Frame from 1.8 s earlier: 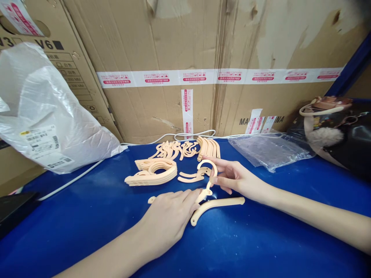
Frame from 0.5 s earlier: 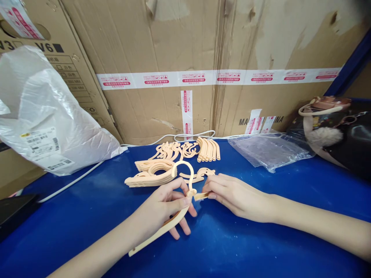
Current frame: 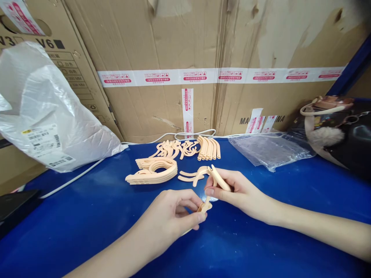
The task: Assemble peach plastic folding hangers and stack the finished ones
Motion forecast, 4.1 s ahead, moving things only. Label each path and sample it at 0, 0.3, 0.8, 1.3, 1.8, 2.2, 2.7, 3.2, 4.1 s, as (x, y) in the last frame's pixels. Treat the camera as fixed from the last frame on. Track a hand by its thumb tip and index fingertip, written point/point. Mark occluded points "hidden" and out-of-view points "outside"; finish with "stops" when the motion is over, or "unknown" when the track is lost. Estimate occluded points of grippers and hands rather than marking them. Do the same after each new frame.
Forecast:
peach hanger arm with hook: (200, 212) (199, 208) (189, 202) (182, 209) (183, 210) stops
curved peach hanger arm: (220, 180) (218, 177) (209, 178) (211, 195) (208, 197) (207, 199) (207, 200) (208, 200) (212, 190)
left hand: (210, 217)/(207, 217) (208, 212)/(206, 213) (203, 197)/(203, 194) (200, 190)/(200, 191) (199, 193)/(196, 193) (201, 194)/(196, 196) (203, 195)/(196, 198) (203, 198)/(199, 200) (204, 210)/(198, 216)
right hand: (206, 191)/(210, 192) (205, 189)/(212, 191) (209, 183)/(209, 188) (208, 200)/(207, 200) (206, 202)/(202, 197) (207, 205)/(201, 199) (206, 205)/(209, 203) (206, 207)/(211, 207) (203, 210)/(201, 173)

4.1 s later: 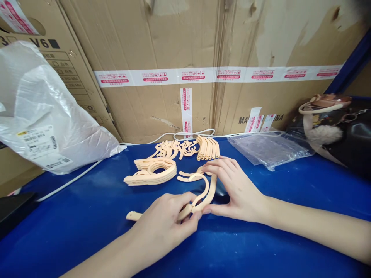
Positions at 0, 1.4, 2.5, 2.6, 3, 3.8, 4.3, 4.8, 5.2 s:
peach hanger arm with hook: (184, 212) (212, 209) (226, 201) (225, 201) (225, 191) (215, 190) (206, 197) (208, 193) (206, 199)
curved peach hanger arm: (212, 191) (209, 166) (213, 163) (212, 163) (214, 164) (216, 166) (215, 164) (215, 160) (214, 163)
small peach hanger clip piece: (189, 179) (189, 179) (192, 179) (193, 179) (193, 186) (196, 189) (187, 194) (192, 193) (192, 197)
small peach hanger clip piece: (195, 174) (195, 174) (200, 172) (199, 172) (199, 179) (197, 185) (194, 185) stops
left hand: (204, 210)/(198, 217) (201, 213)/(204, 213) (206, 219)/(205, 181) (207, 220)/(204, 182) (207, 224)/(198, 192) (190, 197)/(195, 186) (177, 192)/(193, 180) (193, 198)/(197, 194) (193, 203)/(193, 208)
right hand: (203, 211)/(201, 174) (212, 181)/(211, 176) (216, 167)/(212, 164) (217, 167)/(212, 165) (223, 166)/(215, 164) (214, 193)/(220, 192) (209, 200)/(212, 198) (212, 198)/(206, 192) (209, 203)/(201, 192)

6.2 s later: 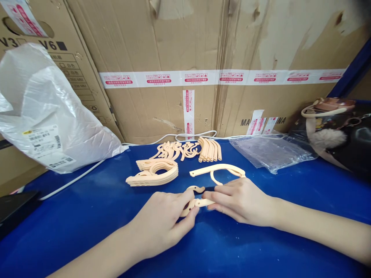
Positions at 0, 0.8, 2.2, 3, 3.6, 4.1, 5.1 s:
peach hanger arm with hook: (209, 202) (210, 203) (209, 201) (210, 201) (215, 198) (216, 200) (211, 209)
curved peach hanger arm: (216, 167) (215, 167) (214, 166) (213, 170) (210, 167) (208, 165) (210, 160)
small peach hanger clip piece: (189, 206) (193, 205) (192, 203) (191, 203) (189, 203) (188, 211) (209, 194)
left hand: (196, 208)/(191, 214) (196, 205)/(197, 202) (193, 206)/(192, 203) (197, 208)/(195, 197) (194, 204)/(191, 207) (190, 213)/(191, 213) (185, 205)/(198, 210)
right hand: (212, 208)/(205, 199) (213, 209)/(212, 205) (212, 206)/(204, 200) (211, 206)/(207, 204) (219, 184)/(215, 181) (218, 172)/(209, 173) (221, 173)/(209, 170)

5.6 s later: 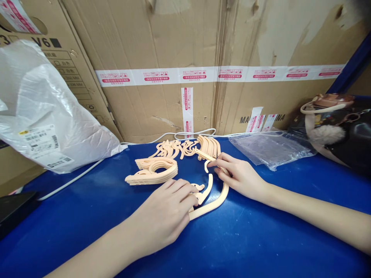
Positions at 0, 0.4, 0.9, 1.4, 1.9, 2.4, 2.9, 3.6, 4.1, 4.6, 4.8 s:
peach hanger arm with hook: (210, 206) (209, 206) (211, 204) (213, 202) (212, 206) (177, 219) (178, 217) (183, 194) (183, 195) (182, 192) (182, 191)
curved peach hanger arm: (210, 158) (209, 160) (208, 162) (202, 172) (208, 177) (197, 212) (200, 215) (206, 216) (210, 213) (209, 201) (208, 194)
small peach hanger clip piece: (206, 192) (207, 193) (203, 200) (196, 196) (192, 184) (191, 179) (199, 183) (201, 176) (202, 172) (202, 172) (200, 169)
small peach hanger clip piece: (197, 186) (197, 186) (197, 186) (197, 186) (197, 186) (197, 186) (197, 186) (246, 173) (223, 169) (222, 168) (221, 174)
left hand: (191, 207)/(199, 210) (197, 216)/(200, 207) (196, 213)/(204, 209) (191, 205)/(202, 205) (186, 195)/(199, 187) (184, 195)/(195, 185) (191, 195)/(191, 197) (194, 182)/(191, 185) (211, 201)/(211, 187) (212, 206)/(209, 205) (209, 199)/(206, 200)
right hand: (218, 171)/(209, 169) (216, 172)/(208, 170) (215, 174)/(206, 172) (214, 181)/(206, 182) (214, 197)/(206, 191) (215, 187)/(209, 190) (207, 183)/(207, 183) (226, 154)/(222, 158) (223, 170)/(220, 178) (223, 171)/(218, 177) (222, 175)/(218, 180)

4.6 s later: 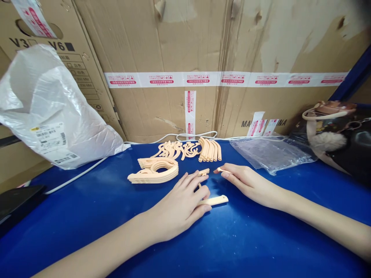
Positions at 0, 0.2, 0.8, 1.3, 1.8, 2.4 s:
curved peach hanger arm: (209, 202) (207, 194) stops
small peach hanger clip piece: (221, 170) (221, 176) (225, 181) (225, 183) (225, 186) (232, 189)
left hand: (211, 206)/(208, 205) (209, 199)/(205, 200) (206, 194)/(204, 197) (206, 197)/(204, 203) stops
right hand: (222, 173)/(218, 179) (222, 176)/(218, 182) (220, 183)/(224, 192) (221, 189)/(224, 190) (222, 192)/(226, 191) (222, 190)/(218, 189)

